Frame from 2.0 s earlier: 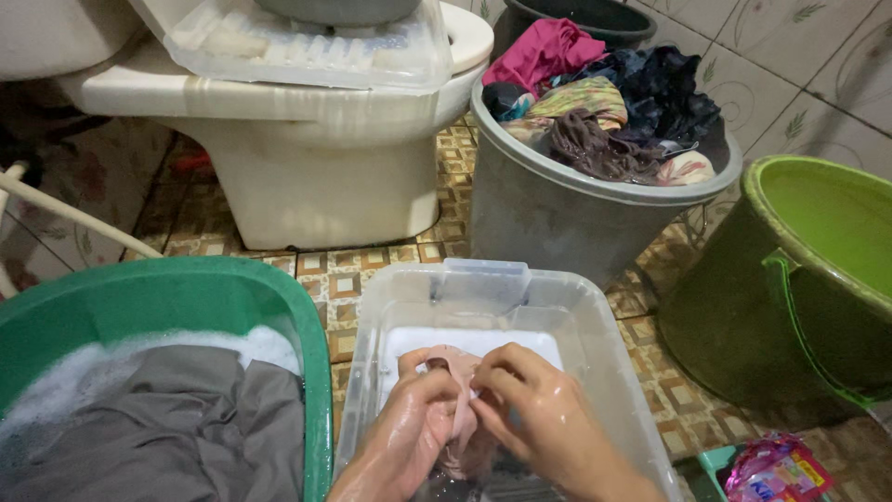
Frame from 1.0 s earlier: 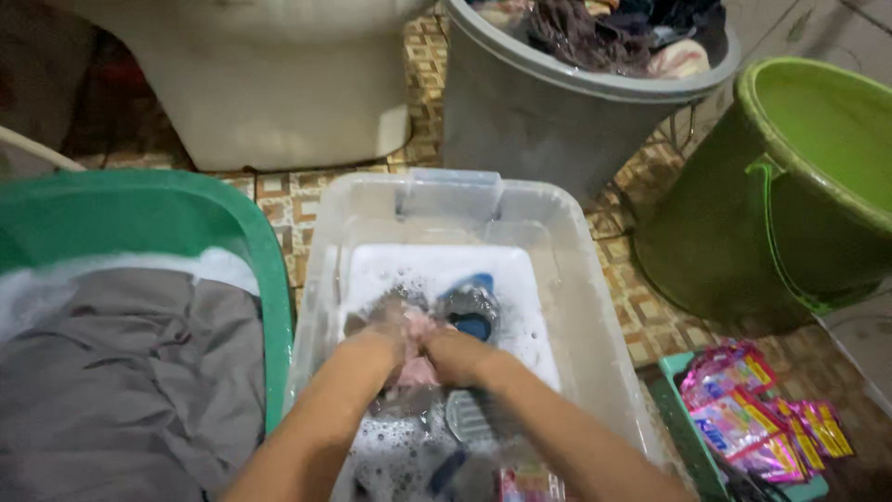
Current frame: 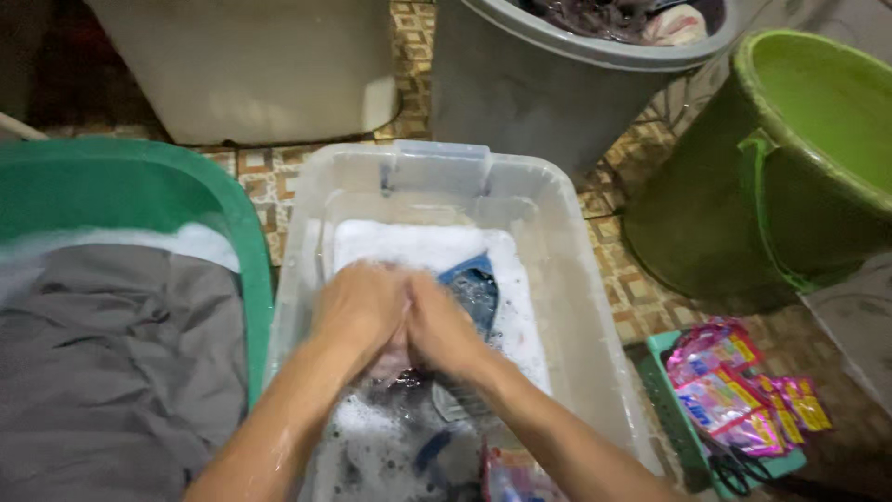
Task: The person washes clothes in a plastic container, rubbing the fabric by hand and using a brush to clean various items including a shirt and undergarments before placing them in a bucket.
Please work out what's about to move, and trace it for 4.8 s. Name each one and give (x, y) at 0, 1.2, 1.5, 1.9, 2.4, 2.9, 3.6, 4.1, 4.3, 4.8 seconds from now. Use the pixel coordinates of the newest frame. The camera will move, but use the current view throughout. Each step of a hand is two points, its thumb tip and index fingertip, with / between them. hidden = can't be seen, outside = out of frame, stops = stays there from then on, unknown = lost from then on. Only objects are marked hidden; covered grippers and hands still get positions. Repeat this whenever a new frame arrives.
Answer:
light pink garment: (397, 349) (505, 259) (447, 238) (492, 127) outside stops
blue padded bra: (471, 290) (471, 290) (471, 290) (471, 290) (471, 290) (452, 305) (435, 332) (432, 306) (374, 262) (407, 324)
gray scrub brush: (457, 402) (457, 402) (457, 402) (457, 402) (457, 402) (457, 402) (457, 402) (457, 402) (468, 389) (487, 366)
left hand: (407, 294)/(386, 305) (471, 275)/(463, 229) (494, 323)/(498, 309) (494, 192)/(479, 187) (440, 232)/(453, 213) (435, 356)/(431, 280) (420, 335)/(386, 316) (419, 280)/(420, 282) (445, 263)/(434, 267) (399, 301)/(348, 238)
right hand: (413, 300)/(405, 293) (487, 232)/(466, 201) (424, 230)/(429, 241) (495, 69)/(481, 109) (523, 90)/(557, 59) (473, 335)/(463, 314) (428, 276)/(440, 267) (494, 264)/(488, 271) (410, 286)/(427, 249) (497, 297)/(513, 256)

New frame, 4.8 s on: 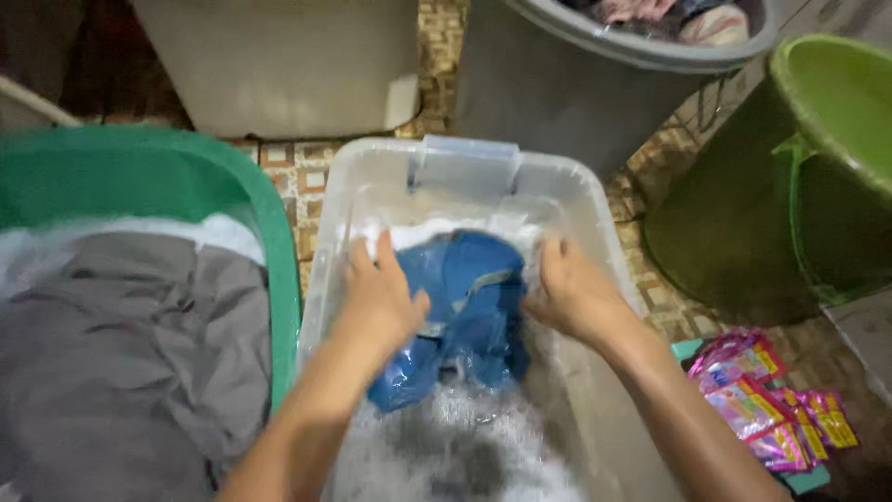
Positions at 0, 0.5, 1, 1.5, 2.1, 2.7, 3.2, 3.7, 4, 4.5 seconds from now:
blue padded bra: (453, 314) (463, 278) (456, 356) (465, 383) (468, 325) (452, 303) (457, 394) (446, 377) (476, 339) (418, 320)
gray scrub brush: (528, 368) (532, 350) (543, 326) (509, 315) (432, 348) (431, 326) (507, 372) (515, 337) (536, 275) (466, 319)
left hand: (425, 295)/(377, 230) (426, 304)/(405, 251) (428, 323)/(410, 309) (422, 332)/(406, 353) (420, 329)/(442, 340) (417, 316)/(433, 323) (409, 342)/(403, 342) (466, 352)/(482, 351) (426, 294)/(407, 289) (388, 306)/(407, 337)
right hand: (525, 295)/(542, 254) (517, 327)/(506, 296) (511, 278)/(526, 254) (503, 284)/(507, 293) (422, 363)/(446, 316) (430, 331)/(456, 279) (480, 313)/(504, 311) (487, 309)/(481, 281) (516, 288)/(494, 269) (442, 337)/(456, 275)

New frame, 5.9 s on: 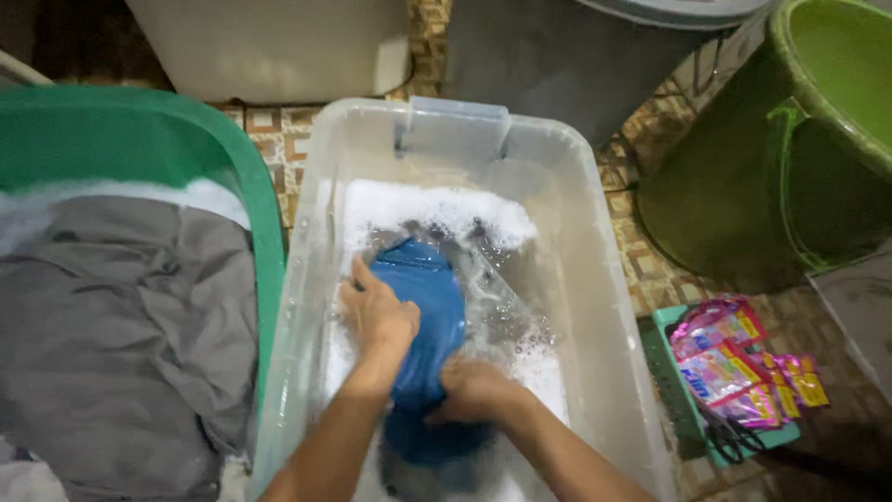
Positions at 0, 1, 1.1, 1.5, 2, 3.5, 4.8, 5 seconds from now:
blue padded bra: (422, 335) (530, 219) (534, 229) (519, 218) (470, 325) outside hidden hidden
left hand: (404, 298)/(348, 260) (595, 103)/(618, 73) (581, 54)/(614, 49) (606, 84)/(599, 81) (517, 168)/(541, 153) outside (655, 16)/outside (614, 77)/(623, 1)
right hand: (429, 420)/(439, 370) (712, 118)/(564, 65) (611, 155)/(516, 117) (670, 178)/(511, 133) (465, 267)/(445, 252) outside (613, 47)/(618, 60) (614, 29)/(621, 48)

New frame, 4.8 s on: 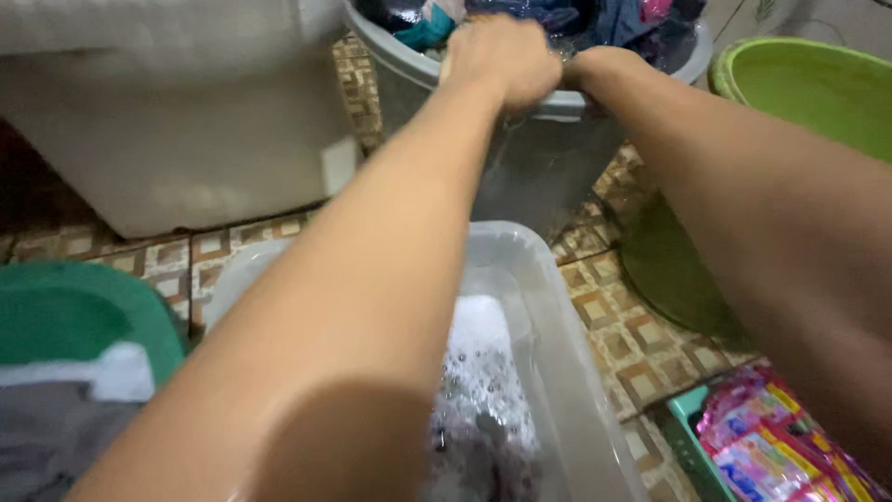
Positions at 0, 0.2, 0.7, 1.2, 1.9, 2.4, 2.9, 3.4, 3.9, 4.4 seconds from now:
pink and black patterned underwear: hidden hidden (379, 452) (353, 408) (384, 423) (382, 426) (332, 449) (357, 451) (377, 482) (329, 416)
left hand: (552, 88)/(527, 75) (519, 152)/(512, 81) (364, 390)/(371, 385) (389, 399)/(399, 410) (351, 467)/(333, 469) (331, 421)/(390, 411) (278, 409)/(305, 414) (302, 414)/(334, 423) (352, 424)/(362, 427) (362, 315)/(392, 287)
right hand: (530, 115)/(540, 125) (523, 101)/(537, 116) (397, 463)/(398, 407) (343, 358)/(357, 353) (402, 410)/(442, 372) (392, 426)/(394, 427) (347, 430)/(372, 391) (319, 444)/(339, 415) (392, 452)/(401, 426) (438, 159)/(366, 204)

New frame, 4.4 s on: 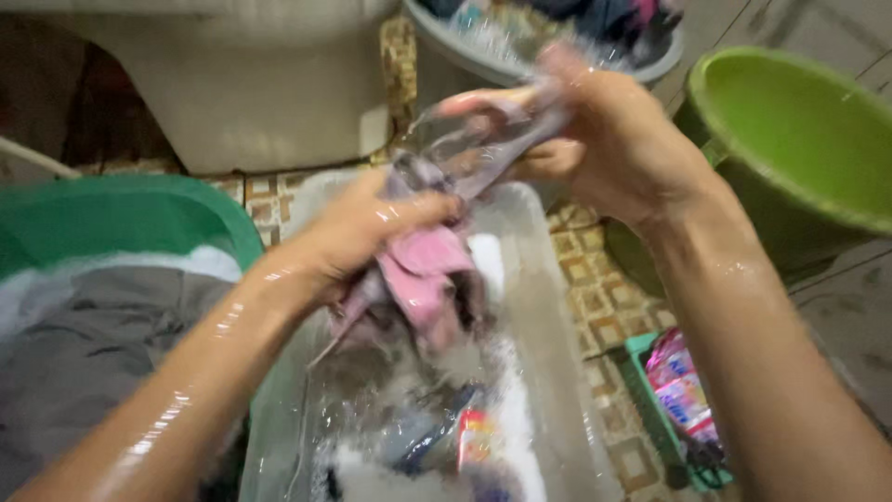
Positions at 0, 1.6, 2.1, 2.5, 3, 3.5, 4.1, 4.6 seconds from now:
gray and navy underwear: hidden hidden (437, 405) (374, 331) (419, 303) (415, 372) (434, 355) (404, 342)
right hand: (521, 103)/(463, 134) (535, 98)/(537, 85) (452, 424)/(424, 376) (440, 444)/(427, 426) (402, 299)/(410, 314) (415, 372)/(411, 364) (409, 301)/(416, 305) (442, 344)/(430, 333)

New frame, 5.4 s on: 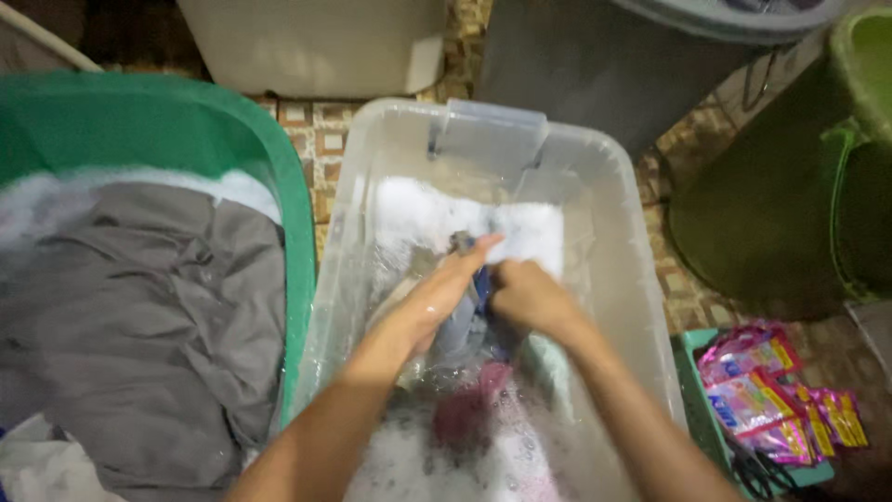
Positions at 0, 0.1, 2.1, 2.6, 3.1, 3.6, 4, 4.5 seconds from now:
gray and navy underwear: (467, 307) (497, 288) hidden hidden hidden hidden hidden hidden
mauve underwear with black band: hidden hidden hidden (465, 257) (494, 238) (463, 302) (450, 283) (477, 312)
left hand: (484, 247)/(498, 242) (512, 231)/(512, 213) unknown
right hand: (498, 295)/(494, 288) (518, 257)/(509, 254) (669, 36)/(678, 4) (494, 265)/(497, 252) (513, 186)/(500, 165) (474, 272)/(486, 266) (423, 242)/(415, 246) (463, 254)/(463, 267)

